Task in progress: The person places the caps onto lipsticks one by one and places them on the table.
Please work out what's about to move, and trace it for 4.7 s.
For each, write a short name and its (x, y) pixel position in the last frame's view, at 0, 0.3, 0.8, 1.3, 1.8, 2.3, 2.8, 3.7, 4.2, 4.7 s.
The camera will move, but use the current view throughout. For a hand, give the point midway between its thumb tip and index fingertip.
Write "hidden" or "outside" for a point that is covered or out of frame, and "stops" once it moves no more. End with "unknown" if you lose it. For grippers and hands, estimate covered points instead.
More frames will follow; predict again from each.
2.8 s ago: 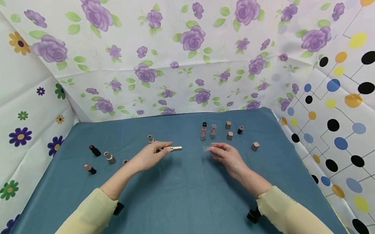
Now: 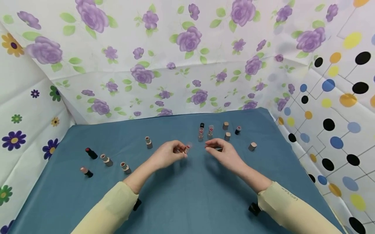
small gold lipstick: (186, 151) (189, 144) (191, 139) stops
clear lipstick cap: (189, 146) (191, 140) (192, 135) stops
rose-gold lipstick cap: (253, 146) (253, 146) (253, 146) (253, 146) (253, 146) (253, 146) (253, 146) (253, 145) (253, 144) (243, 144)
left hand: (185, 151) (188, 145) (190, 139) (190, 138) (189, 138) (188, 133) (198, 152) (214, 185) (213, 183) (203, 172)
right hand: (203, 145) (214, 146) (220, 149) (219, 151) (219, 153) (233, 143) (250, 138) (247, 144) (247, 145) (239, 142)

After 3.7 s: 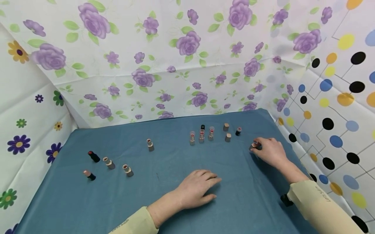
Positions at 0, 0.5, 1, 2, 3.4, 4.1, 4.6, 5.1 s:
rose-gold lipstick cap: (254, 146) (254, 145) (244, 144) (218, 152) stops
rose-gold lipstick: (128, 170) (128, 170) (128, 170) (128, 170) (127, 169) (128, 169) (136, 162) (146, 163)
left hand: (216, 186) (214, 184) (205, 173) (167, 157) (129, 171) (131, 170) (137, 165) (148, 162)
right hand: (248, 145) (248, 145) (239, 143) (215, 149) stops

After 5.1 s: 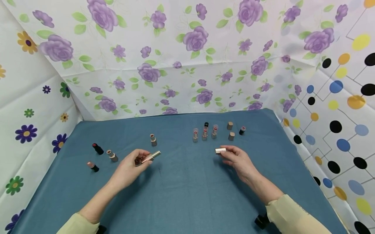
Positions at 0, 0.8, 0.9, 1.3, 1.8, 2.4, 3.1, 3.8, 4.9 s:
rose-gold lipstick cap: (221, 151) (208, 150) (207, 151) (201, 154) (196, 155) (192, 158) (185, 141) (186, 132) (185, 134)
rose-gold lipstick: (149, 158) (180, 155) (181, 156) (185, 155) (185, 156) (186, 162) (184, 146) (186, 138) (185, 141)
left hand: (150, 157) (179, 156) (181, 156) (184, 157) (187, 157) (188, 161) (183, 146) (185, 137) (175, 140)
right hand: (218, 148) (205, 148) (203, 148) (198, 151) (194, 152) (192, 154) (213, 149) (227, 151) (236, 142)

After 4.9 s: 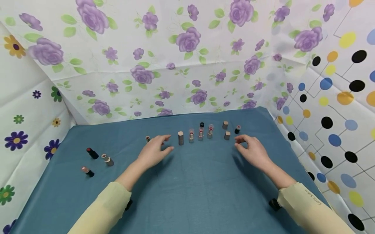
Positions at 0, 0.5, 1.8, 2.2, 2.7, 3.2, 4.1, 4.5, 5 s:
rose-gold lipstick cap: (227, 135) (227, 135) (227, 134) (228, 136) (225, 144) (222, 149) (220, 151) stops
left hand: (171, 141) (175, 153) (193, 178) (190, 177) (184, 173) (162, 161) (147, 142) stops
right hand: (232, 141) (233, 134) (223, 136) (225, 136) (223, 140) (220, 146) (218, 147) stops

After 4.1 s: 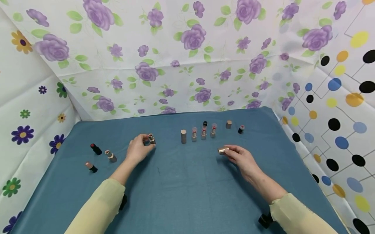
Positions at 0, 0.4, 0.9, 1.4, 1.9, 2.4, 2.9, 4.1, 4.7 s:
rose-gold lipstick cap: (223, 151) (222, 151) (222, 152) (221, 152) (218, 150) (208, 151) (201, 153) (191, 160) (174, 141)
rose-gold lipstick: (152, 139) (151, 139) (150, 139) (154, 151) (166, 154) (178, 156) (184, 156) (185, 164) (173, 146)
left hand: (150, 140) (151, 140) (151, 141) (155, 152) (165, 156) (176, 156) (182, 157) (188, 164) (173, 146)
right hand: (221, 147) (220, 147) (220, 147) (218, 147) (216, 145) (206, 147) (200, 150) (191, 153) (219, 143)

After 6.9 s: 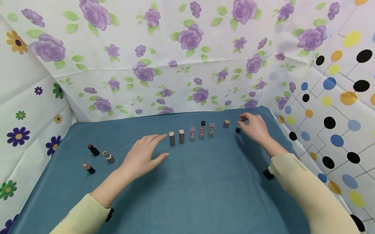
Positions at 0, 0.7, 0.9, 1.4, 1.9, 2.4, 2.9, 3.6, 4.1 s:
rose-gold lipstick cap: (226, 124) (227, 123) (227, 123) (226, 123) (228, 119) (226, 133) (217, 154) (213, 157) (213, 159)
left hand: (166, 145) (196, 167) (198, 171) unknown
right hand: (235, 120) (224, 123) (223, 124) (223, 124) (225, 120) (224, 131) (215, 153) (210, 155) (209, 158)

